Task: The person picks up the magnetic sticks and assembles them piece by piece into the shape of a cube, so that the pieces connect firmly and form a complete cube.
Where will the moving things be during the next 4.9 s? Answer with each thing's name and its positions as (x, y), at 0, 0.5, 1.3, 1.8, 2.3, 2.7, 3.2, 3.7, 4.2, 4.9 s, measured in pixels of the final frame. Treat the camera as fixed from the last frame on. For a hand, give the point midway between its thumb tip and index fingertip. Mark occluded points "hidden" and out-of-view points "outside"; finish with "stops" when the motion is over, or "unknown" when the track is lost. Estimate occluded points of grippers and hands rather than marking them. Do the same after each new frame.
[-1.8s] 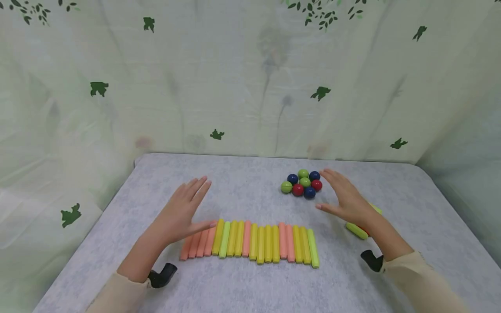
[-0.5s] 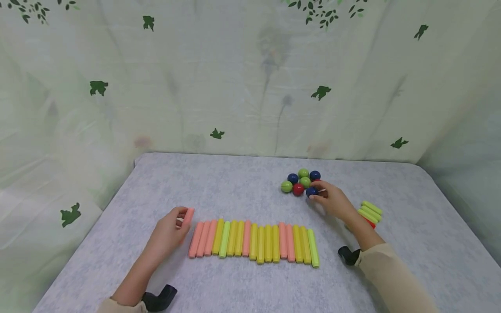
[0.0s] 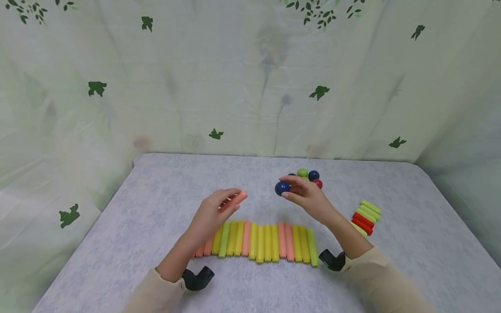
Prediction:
long pink magnetic stick: (233, 203) (252, 207) (248, 202) (248, 204) (250, 206) (251, 211) (247, 214) (234, 207) (234, 208) (235, 214)
blue magnetic ball: (282, 189) (272, 197) (255, 179) (255, 181) (259, 184) (256, 187) (246, 186) (230, 181) (230, 182) (234, 189)
long lime green magnetic stick: (313, 248) (313, 248) (312, 247) (311, 218) (285, 189) (283, 190) (274, 187) (258, 179) (259, 179) (261, 185)
red magnetic ball: (297, 189) (297, 189) (297, 189) (297, 189) hidden hidden hidden (297, 189) (297, 186) (288, 181)
left hand: (233, 200) (252, 206) (246, 190) (246, 191) (249, 194) (250, 192) (249, 183) (234, 176) (234, 177) (242, 187)
right hand: (274, 187) (265, 196) (300, 236) (298, 216) (274, 190) (271, 191) (274, 185) (286, 190) (287, 185) (280, 181)

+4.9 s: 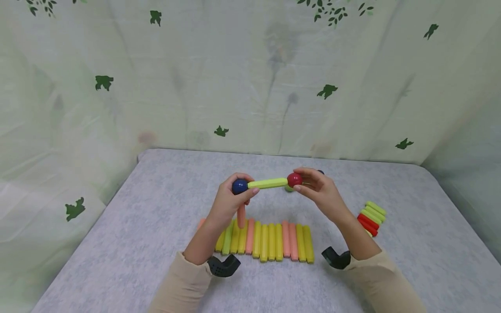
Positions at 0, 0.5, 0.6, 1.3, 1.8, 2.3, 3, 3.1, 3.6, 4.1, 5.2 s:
long pink magnetic stick: (241, 212) (241, 209) (241, 209) (241, 209) (244, 211) (258, 211) (269, 200) (268, 199) (269, 196) (266, 196) (265, 194)
blue magnetic ball: (240, 187) (238, 185) (238, 185) (238, 185) (241, 186) (241, 189) (251, 205) stops
long lime green magnetic stick: (268, 183) (265, 181) (265, 180) (266, 179) (268, 181) (266, 177) (260, 185) (260, 186) (258, 185) (254, 189) (250, 186)
red magnetic ball: (294, 180) (293, 176) (293, 176) (293, 176) (296, 176) (289, 164) (270, 165) (269, 167) (265, 167) (261, 165) (253, 161)
long yellow magnetic stick: (308, 244) (308, 244) (308, 244) (313, 241) (304, 199) (303, 179) (290, 172) (290, 173) (287, 172) (285, 171) (276, 162)
green magnetic ball: (289, 189) (289, 189) (289, 189) (289, 189) (289, 189) (289, 189) (289, 189) (289, 189) (289, 189) (289, 189) (298, 168)
left hand: (248, 185) (246, 183) (245, 182) (245, 182) (248, 183) (247, 184) (250, 193) (250, 193) (258, 172) (261, 165) (252, 160)
right hand: (287, 180) (298, 204) (299, 214) (298, 227) (293, 192) (290, 176) (280, 172) (279, 173) (277, 172) (283, 173) (291, 166)

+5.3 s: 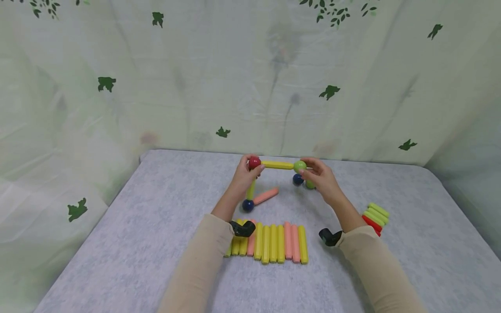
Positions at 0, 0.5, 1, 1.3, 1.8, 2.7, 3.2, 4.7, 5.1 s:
long pink magnetic stick: (266, 196) (264, 202) (263, 207) (263, 207) (263, 208) (275, 205) stops
red magnetic ball: (254, 163) (253, 165) (254, 176) stops
long yellow magnetic stick: (278, 164) (274, 168) (273, 181) (273, 183) (273, 183) (272, 176) stops
green magnetic ball: (300, 167) (294, 172) (291, 186) (291, 189) (291, 189) (291, 177) stops
blue magnetic ball: (297, 179) (297, 179) (297, 179) (297, 179) (300, 181) (295, 202) (297, 207) stops
long yellow magnetic stick: (303, 244) (303, 244) (303, 244) (303, 244) (303, 244) (303, 244) (303, 244) (301, 185) (296, 189)
left hand: (254, 160) (247, 164) (245, 178) (245, 180) (255, 208) (266, 206) (266, 207) (249, 194) (249, 194)
right hand: (292, 165) (287, 171) (284, 185) (287, 182) (290, 182) (287, 201) (290, 206) (293, 173) (288, 177)

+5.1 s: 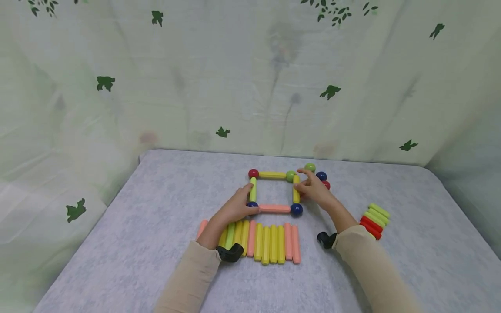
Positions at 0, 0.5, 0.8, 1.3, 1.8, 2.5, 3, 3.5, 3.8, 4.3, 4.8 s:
long pink magnetic stick: (202, 228) (202, 228) (202, 228) (202, 228) (202, 228) (199, 241) (203, 204) (230, 178) (243, 174) (269, 178) (272, 182)
short lime green magnetic stick: hidden hidden hidden hidden (359, 230) (361, 236) (342, 215) (302, 194) (294, 197) (288, 198) (288, 198)
left hand: (249, 195) (249, 195) (250, 196) (244, 191) (208, 211) (198, 229) (197, 193) (221, 168) (234, 165) (257, 169) (260, 174)
right hand: (289, 177) (286, 179) (288, 181) (300, 179) (345, 219) (348, 235) (330, 211) (291, 191) (283, 194) (278, 197) (278, 198)

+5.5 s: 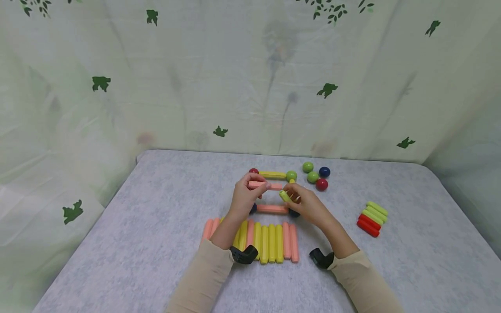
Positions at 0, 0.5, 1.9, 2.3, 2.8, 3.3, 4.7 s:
left hand: (260, 182) (253, 173) (247, 186) (248, 186) (247, 186) (231, 180) (203, 211)
right hand: (276, 196) (276, 197) (263, 185) (262, 188) (262, 188) (292, 173) (313, 178)

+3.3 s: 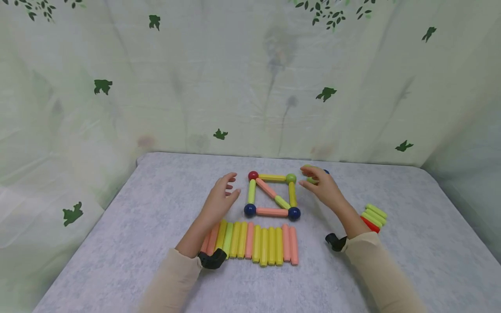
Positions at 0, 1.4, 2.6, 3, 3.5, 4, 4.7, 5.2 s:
long pink magnetic stick: (205, 244) (206, 226) (251, 195) (250, 196) (248, 195) (249, 197) stops
red magnetic ball: hidden (323, 182) (261, 175) (251, 179) (250, 180) (250, 181) stops
long pink magnetic stick: (294, 246) (294, 246) (294, 246) (294, 246) (294, 246) (299, 249) (280, 187) (275, 185)
left hand: (231, 182) (203, 213) (243, 185) (243, 183) (244, 185) (248, 182) (247, 182) (253, 184)
right hand: (292, 175) (313, 181) (254, 175) (245, 179) (275, 218) (292, 246) (276, 191) (270, 187)

